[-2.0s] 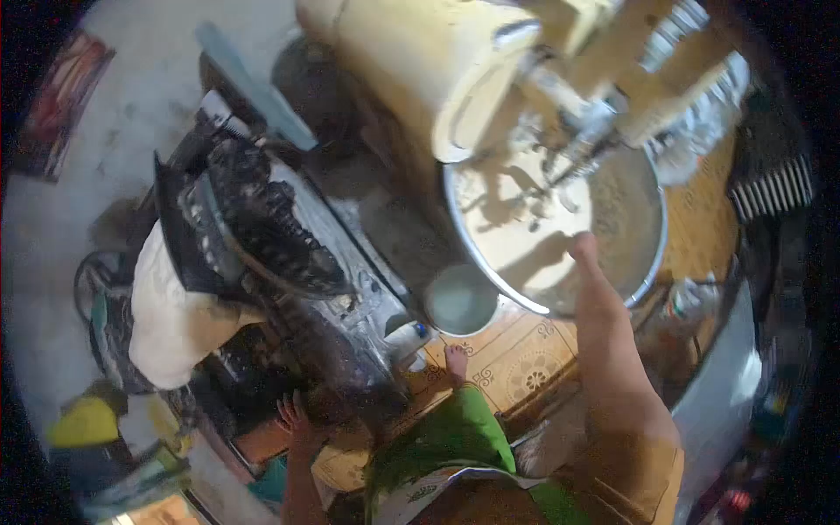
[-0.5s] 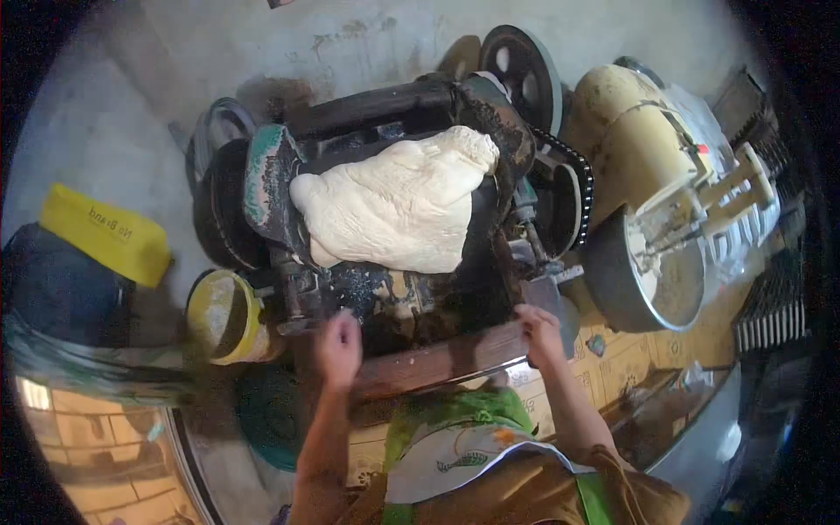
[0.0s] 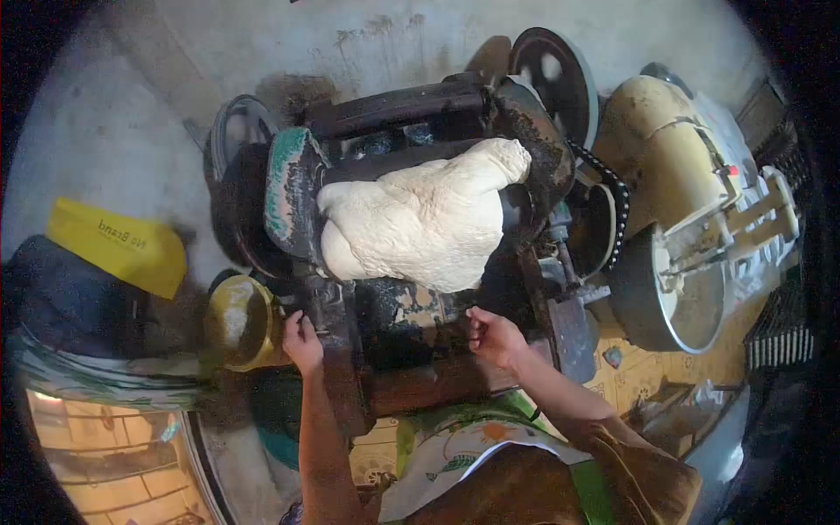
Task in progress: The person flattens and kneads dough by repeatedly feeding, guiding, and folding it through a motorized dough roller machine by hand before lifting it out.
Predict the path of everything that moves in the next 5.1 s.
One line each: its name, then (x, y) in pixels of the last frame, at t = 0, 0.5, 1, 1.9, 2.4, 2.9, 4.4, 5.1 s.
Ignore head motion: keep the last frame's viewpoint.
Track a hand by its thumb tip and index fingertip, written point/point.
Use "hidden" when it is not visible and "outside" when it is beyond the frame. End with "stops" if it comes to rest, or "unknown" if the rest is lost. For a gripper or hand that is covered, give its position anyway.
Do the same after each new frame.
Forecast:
large white mass of dough: (417, 220) (417, 220) (417, 220) (413, 244) (416, 238) (417, 236) (423, 226) (426, 220)
left hand: (302, 317)/(297, 310) (299, 320)/(299, 313) (301, 319)/(304, 312) (305, 316)/(304, 307) (304, 324)/(303, 317) (306, 318)/(305, 311) (368, 270)/(382, 261) (389, 266)/(380, 251)
right hand: (476, 308)/(473, 314) (518, 233)/(454, 260) (587, 264)/(418, 304) (487, 243)/(479, 239) (487, 262)/(482, 253) (487, 235)/(482, 230) (419, 114)/(428, 93) (408, 153)/(423, 122)

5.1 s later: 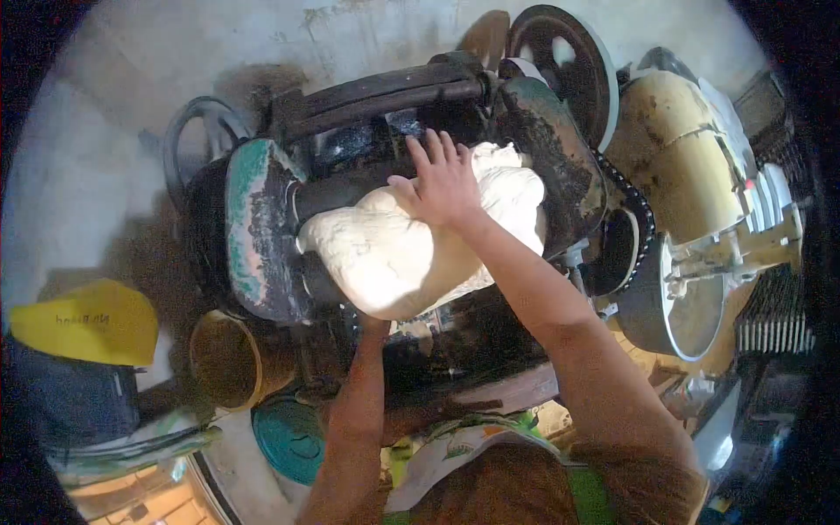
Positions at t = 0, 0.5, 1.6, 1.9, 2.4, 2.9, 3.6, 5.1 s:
large white mass of dough: (420, 239) (432, 239) (411, 243) (409, 249) (417, 256) (412, 252) (427, 252) (437, 236)
left hand: (380, 292)/(369, 274) (376, 301)/(371, 284) (384, 299)/(377, 288) (358, 301)/(366, 289) (378, 282)/(400, 270) (388, 309)/(385, 301) (387, 287)/(393, 271) (409, 300)/(407, 291)
right hand: (400, 177)/(419, 133) (400, 160)/(419, 131) (498, 253)/(487, 247) (486, 257)/(484, 242) (469, 251)/(451, 244) (508, 288)/(507, 280) (472, 262)/(460, 249) (369, 239)/(376, 189)

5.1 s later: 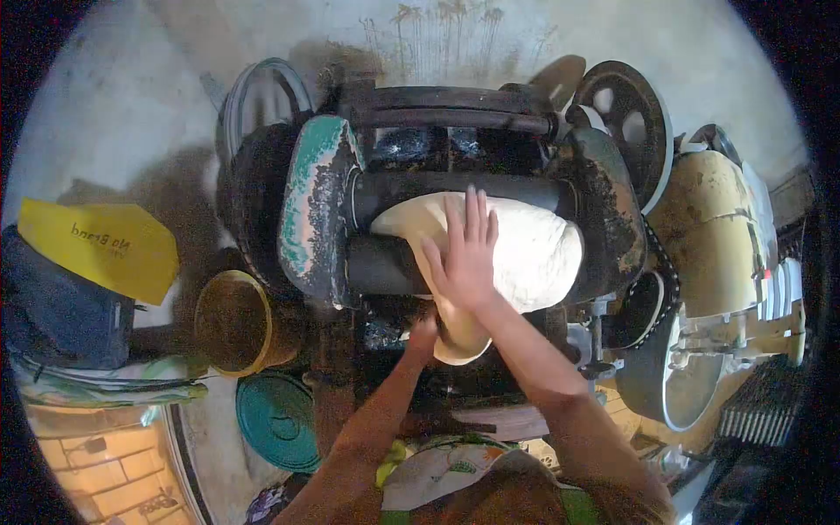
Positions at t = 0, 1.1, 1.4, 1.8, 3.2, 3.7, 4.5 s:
large white mass of dough: (486, 256) (487, 271) (488, 255) (482, 249) (465, 241) (467, 252) (452, 254)
left hand: (438, 310)/(436, 301) (399, 313)/(395, 302) (423, 311)/(421, 299) (434, 305)/(440, 295) (410, 293)/(414, 285) (404, 293)/(404, 284) (403, 322)/(394, 314)
right hand: (431, 242)/(452, 196) (472, 360)/(497, 315) (448, 224)/(474, 176) (465, 133)/(485, 107) (668, 522)/(686, 475) (515, 345)/(514, 340) (520, 319)/(509, 321)

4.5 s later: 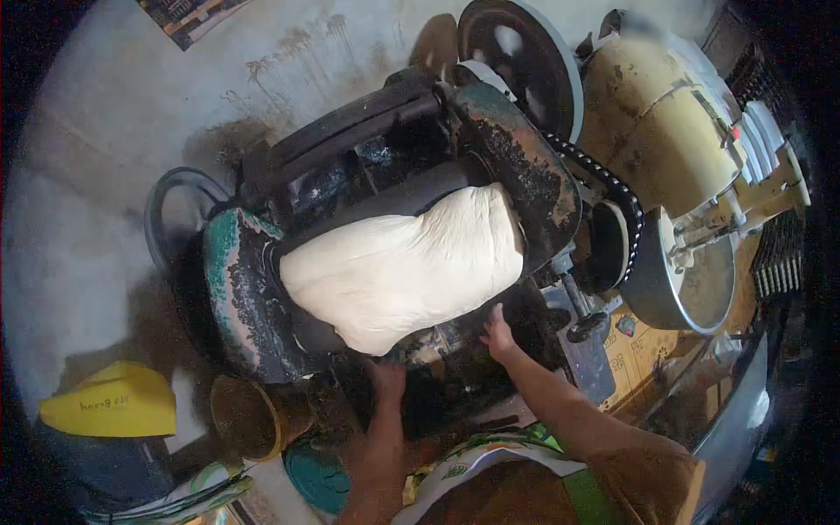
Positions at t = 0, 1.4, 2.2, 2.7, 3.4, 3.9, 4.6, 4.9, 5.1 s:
large white mass of dough: (404, 269) (405, 283) (410, 276) (414, 271) (425, 273) (415, 278) (420, 273) (412, 276) (411, 272)
left hand: (386, 353)/(378, 347) (363, 322)/(381, 300) (378, 334)/(382, 308) (387, 353)/(376, 338) (406, 299)/(407, 293) (387, 340)/(379, 322) (402, 313)/(410, 303) (378, 338)/(387, 327) (370, 331)/(373, 332)
right hand: (494, 304)/(488, 306) (480, 304)/(464, 289) (462, 274)/(441, 274) (488, 293)/(475, 282) (465, 306)/(460, 291) (489, 314)/(466, 305) (474, 288)/(465, 281) (442, 335)/(462, 288) (375, 274)/(379, 225)

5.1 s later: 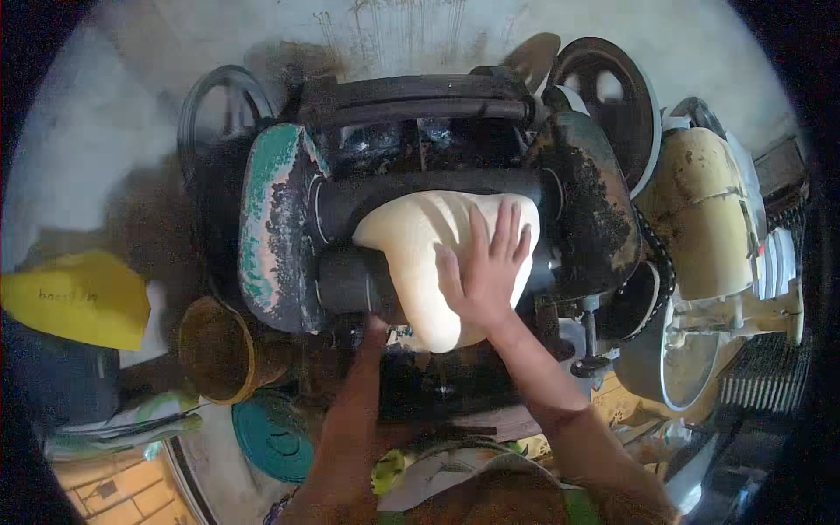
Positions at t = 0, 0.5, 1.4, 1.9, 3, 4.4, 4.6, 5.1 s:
large white mass of dough: (450, 260) (444, 261) (467, 272) (473, 276) (477, 262) (452, 259) (440, 254) (442, 260)
left hand: (370, 302)/(374, 304) (385, 304)/(383, 299) (414, 313)/(428, 307) (437, 309)/(434, 300) (406, 325)/(399, 319) (400, 304)/(397, 283) (371, 296)/(383, 289) (363, 374)/(350, 355)
right hand: (452, 251)/(483, 205) (440, 145)/(457, 109) (397, 171)/(411, 131) (445, 308)/(462, 262) (383, 244)/(394, 194) (487, 205)/(516, 169) (497, 186)/(524, 154) (509, 319)/(513, 314)

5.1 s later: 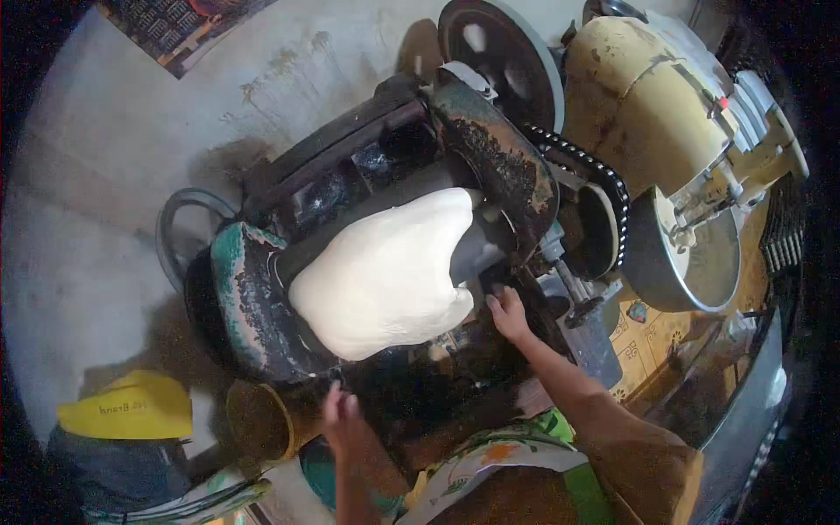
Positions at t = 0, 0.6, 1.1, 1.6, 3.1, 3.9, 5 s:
large white mass of dough: (383, 276) (383, 276) (371, 295) (343, 338) (362, 297) (355, 291) (376, 298)
left hand: (352, 396)/(340, 383) (312, 404)/(303, 397) (314, 400)/(305, 393) (314, 401)/(309, 396) (382, 346)/(384, 341) (372, 334)/(380, 323) (403, 352)/(394, 345)
right hand: (492, 298)/(495, 292) (478, 268)/(477, 263) (463, 289)/(457, 288) (438, 296)/(439, 290) (343, 177)/(345, 147) (359, 213)/(358, 176) (381, 244)/(374, 207)

